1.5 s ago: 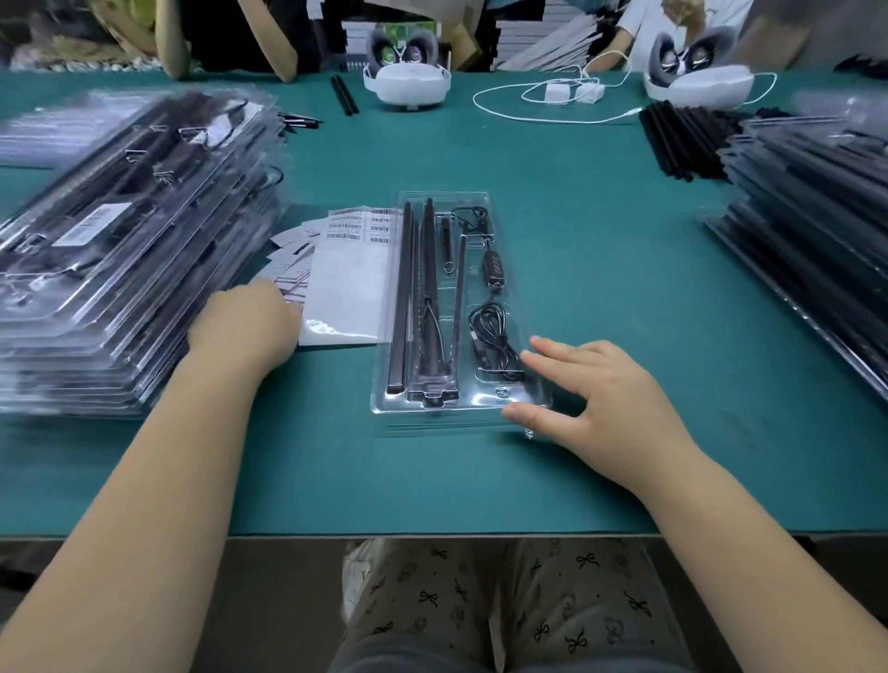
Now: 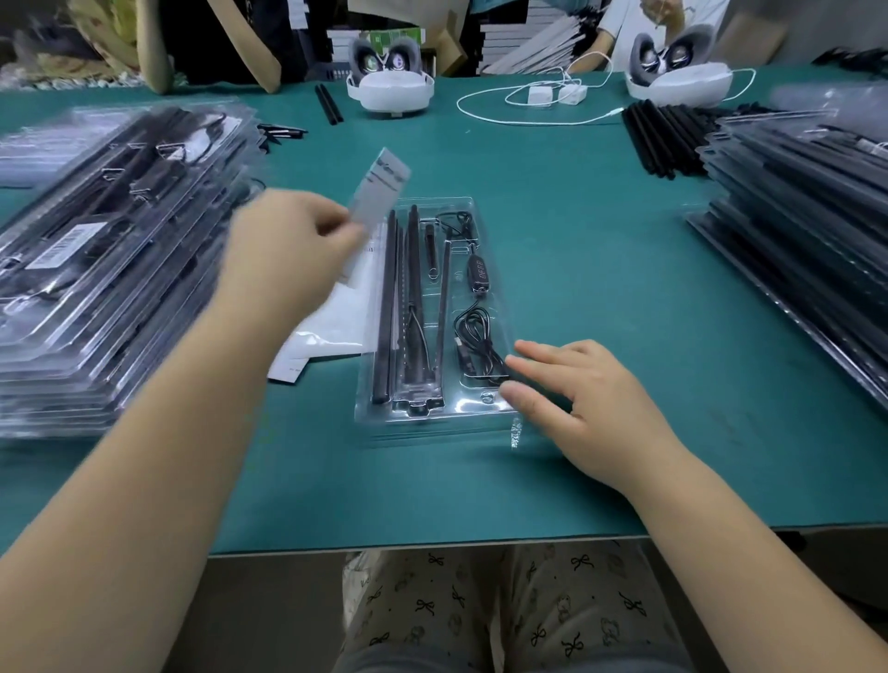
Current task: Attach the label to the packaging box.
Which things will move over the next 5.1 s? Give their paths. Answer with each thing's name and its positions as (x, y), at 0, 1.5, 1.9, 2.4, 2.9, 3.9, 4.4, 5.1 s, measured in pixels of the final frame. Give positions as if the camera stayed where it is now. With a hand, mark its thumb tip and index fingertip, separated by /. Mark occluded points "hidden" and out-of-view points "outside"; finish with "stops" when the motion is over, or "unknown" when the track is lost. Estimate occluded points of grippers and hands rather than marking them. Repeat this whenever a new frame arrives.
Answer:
white grow light label card: (372, 205) (577, 348) (598, 352) (549, 386) (556, 386) (534, 386) (555, 437) (543, 426)
left hand: (351, 222)/(359, 236) (513, 369)/(476, 367) (510, 393)/(482, 398) (470, 351)/(478, 367) (470, 347)/(470, 371) (461, 337)/(460, 364) (480, 346)/(467, 370) (466, 335)/(458, 365)
right hand: (508, 394)/(497, 353) (587, 327)/(590, 292) (605, 343)/(585, 339) (546, 375)/(534, 365) (549, 381)/(539, 377) (534, 367)/(522, 359) (546, 421)/(535, 417) (533, 406)/(525, 410)

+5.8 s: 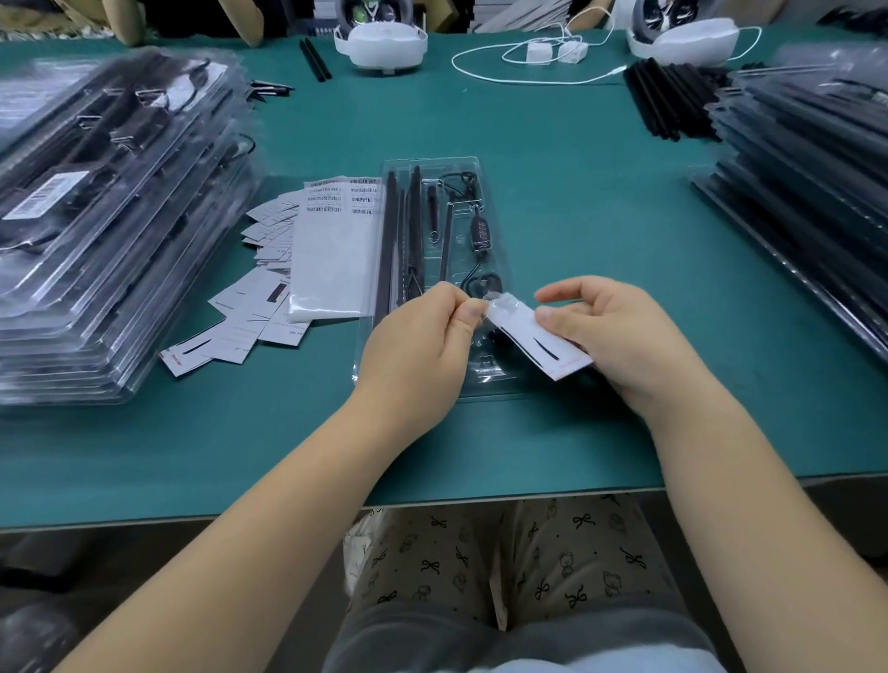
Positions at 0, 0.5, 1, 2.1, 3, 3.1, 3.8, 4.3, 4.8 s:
white grow light label card: (537, 336) (495, 352) (532, 332) (491, 294) (480, 289) stops
left hand: (472, 296)/(471, 323) (464, 292)/(467, 320) (462, 291)/(467, 320) (469, 291)/(471, 314) (498, 352)/(491, 357) (498, 350)/(491, 353) (489, 329)/(496, 282) (498, 365)/(498, 279) (497, 353)/(488, 310)
right hand: (532, 316)/(533, 305) (487, 357)/(491, 333) (565, 374)/(553, 346) (483, 330)/(474, 309) (479, 325)/(488, 262) (483, 324)/(495, 256) (483, 340)/(534, 335) (518, 363)/(508, 318) (518, 354)/(503, 322)

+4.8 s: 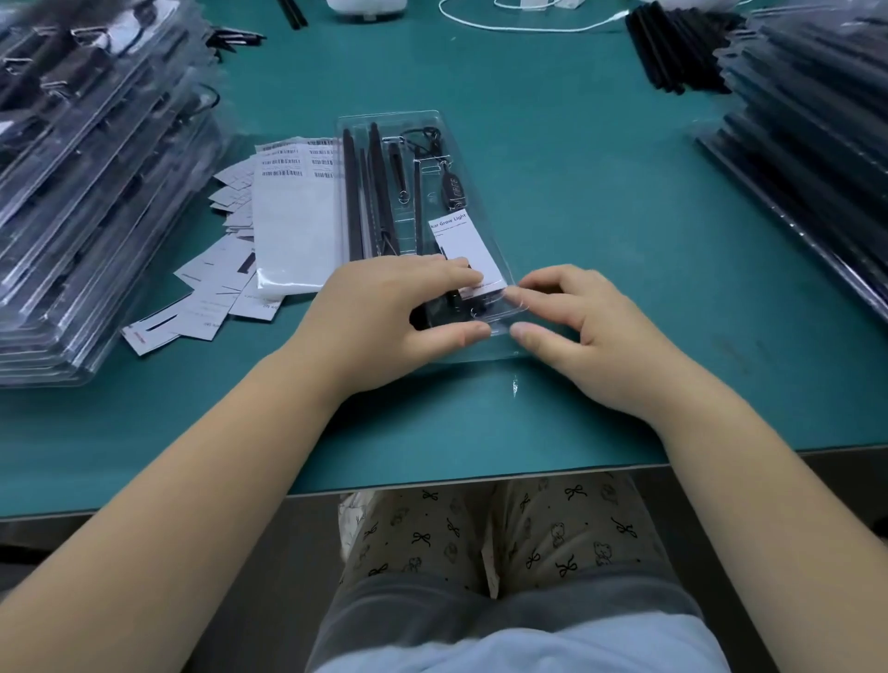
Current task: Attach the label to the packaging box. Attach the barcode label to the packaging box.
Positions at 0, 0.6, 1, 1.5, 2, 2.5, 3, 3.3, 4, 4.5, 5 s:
clear plastic clamshell pack with black grow light parts: (413, 215) (409, 215) (406, 215) (415, 205) (432, 205) (440, 204) (449, 167) (425, 200) (468, 226) (485, 235) (482, 257)
white grow light label card: (468, 254) (468, 254) (468, 254) (468, 254) (483, 242) (493, 234) (465, 250) (450, 259) (420, 277) (442, 292) (441, 308)
left hand: (486, 325)/(476, 278) (489, 331)/(478, 295) (479, 326)/(471, 288) (492, 321)/(475, 272) (474, 344)/(485, 245) (491, 331)/(499, 259) (440, 80)/(449, 142) (417, 220)/(425, 221) (443, 279)/(441, 270) (356, 216)/(366, 216) (319, 227)/(249, 173)
right hand: (508, 325)/(493, 291) (516, 334)/(512, 283) (503, 310)/(503, 285) (472, 301)/(486, 327) (479, 298)/(494, 317) (503, 266)/(502, 269) (534, 76)/(446, 187) (520, 163)/(507, 176) (486, 203)/(539, 175) (505, 212)/(557, 165) (497, 233)/(523, 162)

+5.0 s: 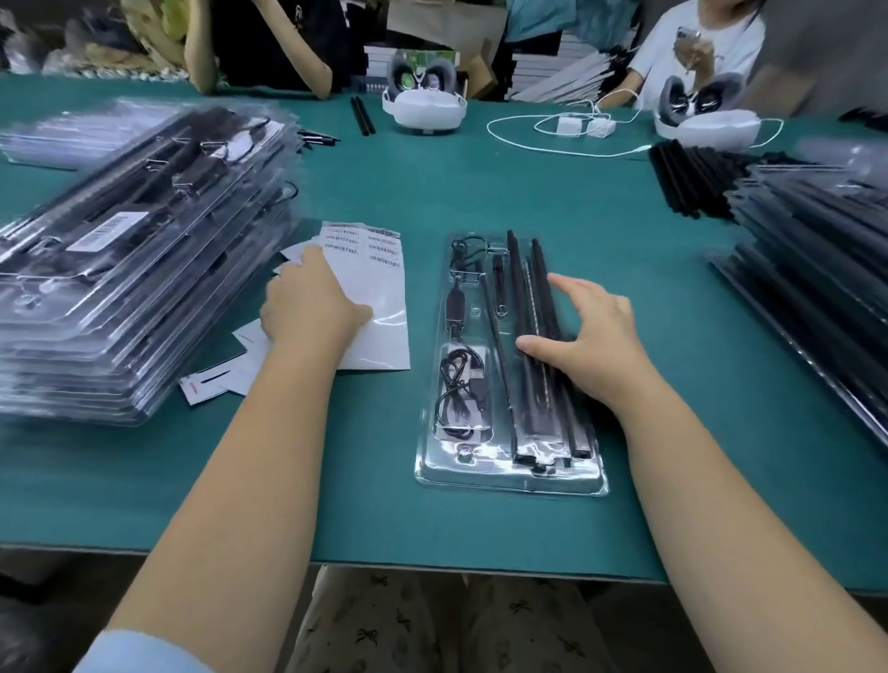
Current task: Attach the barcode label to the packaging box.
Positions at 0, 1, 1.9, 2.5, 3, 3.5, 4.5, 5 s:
clear plastic clamshell pack with black grow light parts: (505, 351) (507, 370) stops
white sheet of barcode stickers: (365, 296) (487, 359) (508, 428) (495, 419) (409, 342) (373, 329) stops
small barcode sticker: hidden hidden (520, 338) (533, 342) (559, 277) (504, 295) (457, 254) (452, 262)
left hand: (363, 305)/(312, 256) (455, 303)/(476, 315) (489, 347)/(509, 350) (477, 347)/(502, 346) (355, 303)/(368, 317) (470, 279)/(473, 319) (501, 343)/(464, 299) (499, 346)/(465, 299)
right hand: (520, 331)/(549, 271) (529, 298)/(536, 265) (488, 337)/(486, 319) (518, 312)/(514, 329) (573, 275)/(573, 274) (518, 303)/(518, 293) (444, 240)/(465, 249) (444, 255)/(452, 251)

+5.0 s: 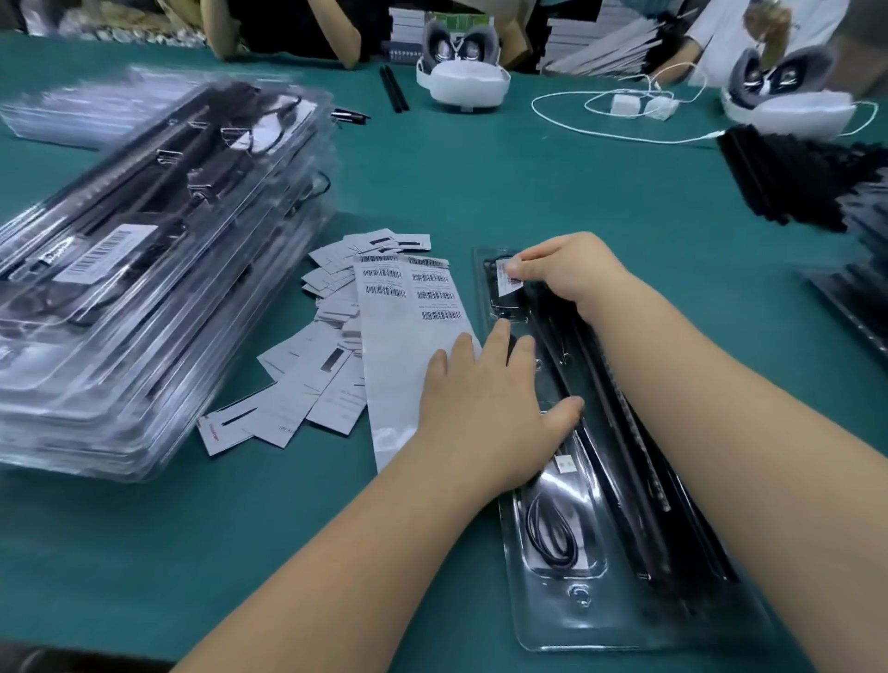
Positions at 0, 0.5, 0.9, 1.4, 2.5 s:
left hand: (574, 391)/(527, 325) (573, 392)/(528, 325) (573, 391)/(527, 323) (573, 393)/(521, 334) (555, 382)/(532, 334)
right hand: (499, 268)/(509, 263) (503, 261)/(531, 237) (505, 273)/(527, 248) (488, 304)/(479, 268) (682, 354)/(637, 375)

